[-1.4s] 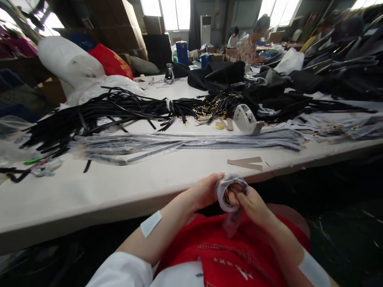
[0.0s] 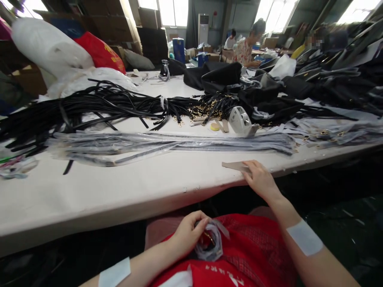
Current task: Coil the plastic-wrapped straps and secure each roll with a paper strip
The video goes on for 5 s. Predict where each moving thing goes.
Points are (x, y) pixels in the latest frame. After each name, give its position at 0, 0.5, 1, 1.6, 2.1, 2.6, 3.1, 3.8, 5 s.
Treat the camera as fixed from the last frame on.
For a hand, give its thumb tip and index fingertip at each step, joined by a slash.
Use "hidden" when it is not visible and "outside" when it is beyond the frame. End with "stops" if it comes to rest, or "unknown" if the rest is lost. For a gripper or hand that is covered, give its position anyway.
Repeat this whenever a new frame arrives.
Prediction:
plastic-wrapped black strap: (209, 241) (205, 241) (205, 240) (207, 241) (207, 243) (211, 248) (212, 242) (215, 229) (202, 188)
brown paper strip: (238, 167) (232, 164) (217, 242) (222, 246) (218, 240) (214, 232) (215, 219) (215, 210) (198, 173)
left hand: (209, 219)/(209, 227) (210, 218)/(212, 224) (212, 212)/(215, 223) (212, 215)/(215, 225) (212, 216)/(216, 226) (214, 224)/(214, 238) (215, 221)/(217, 229) (224, 213)/(217, 204) (201, 169)/(207, 174)
right hand: (243, 172)/(241, 166) (242, 167)/(238, 166) (224, 240)/(234, 249) (218, 240)/(228, 248) (213, 234)/(222, 240) (215, 219)/(218, 224) (211, 208)/(213, 218) (218, 208)/(222, 211) (250, 120)/(251, 120)

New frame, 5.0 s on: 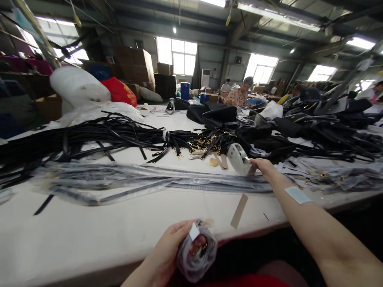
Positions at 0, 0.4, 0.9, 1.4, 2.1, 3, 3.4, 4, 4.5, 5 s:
plastic-wrapped black strap: (197, 251) (201, 236) (216, 231) (213, 235) (209, 229) (210, 228) (212, 230) (213, 230) (214, 248) (212, 230)
brown paper strip: (194, 232) (199, 219) (219, 229) (216, 239) (211, 229) (211, 228) (212, 229) (211, 228) (219, 246) (211, 224)
piece of clear tape: hidden (258, 176) (224, 233) (224, 247) (224, 246) (227, 244) (227, 242) (225, 245) hidden hidden
left hand: (198, 223)/(205, 227) (202, 212)/(207, 212) (219, 219)/(220, 212) (212, 230)/(216, 216) (218, 244)/(223, 242) (221, 249)/(226, 245) (224, 248)/(229, 243) (220, 245)/(223, 241) (215, 241)/(224, 232) (223, 242)/(224, 235)
right hand: (249, 159)/(249, 158) (259, 176)/(261, 181) (225, 233)/(230, 244) (231, 247)/(228, 249) (231, 245)/(231, 250) (231, 246)/(229, 249) (231, 244)/(227, 244) (240, 247)/(231, 238) (230, 253)/(224, 240) (236, 250)/(230, 236)

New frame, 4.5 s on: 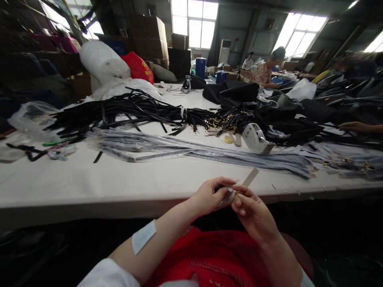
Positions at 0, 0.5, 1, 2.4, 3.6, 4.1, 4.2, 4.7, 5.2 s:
plastic-wrapped black strap: (226, 195) (226, 183) (224, 180) (229, 188) (229, 189) (225, 181) (226, 182) (234, 186) (238, 182)
brown paper strip: (230, 194) (224, 179) (224, 178) (228, 185) (230, 189) (227, 179) (229, 181) (231, 185) (234, 185)
piece of clear tape: hidden hidden hidden (238, 188) (232, 195) (234, 194) (236, 192) hidden hidden
left hand: (227, 190)/(235, 186) (234, 190)/(235, 187) (229, 190)/(231, 190) (235, 195)/(240, 196) (231, 181)/(234, 180) (230, 169)/(231, 170) (231, 171)/(232, 171) (235, 183)/(240, 179) (234, 177)/(241, 178)
right hand: (240, 195)/(235, 188) (244, 195)/(240, 186) (238, 195)/(234, 187) (239, 189)/(239, 190) (233, 196)/(236, 204) (235, 198)/(237, 206) (239, 196)/(240, 204) (234, 193)/(238, 202) (234, 193)/(233, 196)

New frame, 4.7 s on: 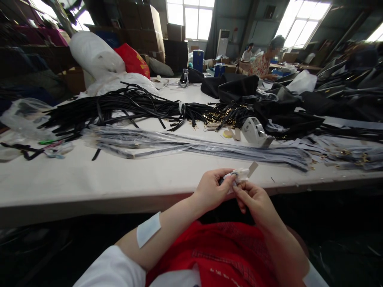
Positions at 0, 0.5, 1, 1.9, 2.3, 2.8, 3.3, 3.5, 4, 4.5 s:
plastic-wrapped black strap: (234, 180) (238, 175) (247, 186) (238, 199) (241, 196) (236, 199) (241, 216) (245, 218) (297, 105) hidden
brown paper strip: (231, 179) (234, 179) (232, 182) (229, 187) (232, 184) hidden hidden hidden hidden hidden
left hand: (235, 177)/(239, 173) (234, 171)/(241, 172) (244, 191)/(252, 184) (243, 197)/(239, 173) (238, 190)/(238, 159) (233, 180)/(239, 174) (234, 202)/(234, 204) (221, 184)/(223, 187) (221, 188)/(223, 188) (198, 148)/(197, 141)
right hand: (234, 187)/(238, 195) (234, 187)/(232, 190) (234, 188)/(235, 191) (240, 199)/(233, 187) (243, 192)/(236, 182) (245, 198)/(232, 185) (240, 220)/(235, 224) (246, 221)/(243, 223) (288, 159)/(285, 161) (262, 201)/(255, 201)

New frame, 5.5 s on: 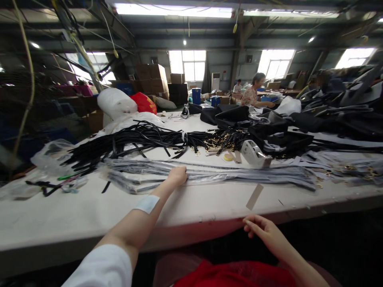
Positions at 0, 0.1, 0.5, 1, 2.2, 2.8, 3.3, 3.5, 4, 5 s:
plastic-wrapped black strap: (194, 179) (197, 180) (198, 181) (245, 269) (241, 242) (249, 249) (247, 219) (248, 218) (227, 228) (237, 220)
left hand: (188, 176)/(186, 172) (191, 179)/(186, 175) (194, 177)/(193, 181) (251, 232)/(271, 257) (228, 204)/(242, 231) (245, 251)/(242, 271) (236, 201)/(244, 210) (230, 197)/(227, 209) (229, 193)/(235, 187) (233, 199)/(230, 206)
right hand: (246, 221)/(244, 226) (247, 222)/(245, 225) (239, 207)/(236, 212) (272, 195)/(260, 195) (248, 236)/(253, 251) (253, 251)/(253, 254) (237, 242)/(232, 237) (251, 226)/(241, 230) (221, 284)/outside (256, 281)/outside

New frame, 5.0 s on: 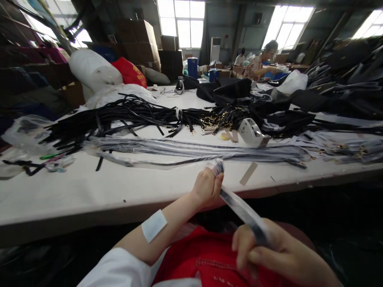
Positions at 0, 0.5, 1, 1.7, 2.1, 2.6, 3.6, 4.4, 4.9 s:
plastic-wrapped black strap: (230, 197) (237, 196) (207, 161) (241, 192) (214, 161) (220, 174) (243, 199) (240, 205) (245, 191)
left hand: (227, 177)/(224, 183) (236, 176)/(251, 206) (214, 164)/(218, 167) (241, 175)/(246, 210) (223, 165)/(226, 166) (237, 201)/(227, 180) (244, 178)/(249, 210) (249, 191)/(249, 191) (232, 169)/(235, 179)
right hand: (247, 252)/(236, 268) (239, 207)/(232, 193) (220, 242)/(212, 249) (232, 199)/(232, 201) (218, 217)/(215, 213) (252, 262)/(240, 270) (256, 189)/(249, 211) (239, 208)/(234, 203) (242, 194)/(236, 189)

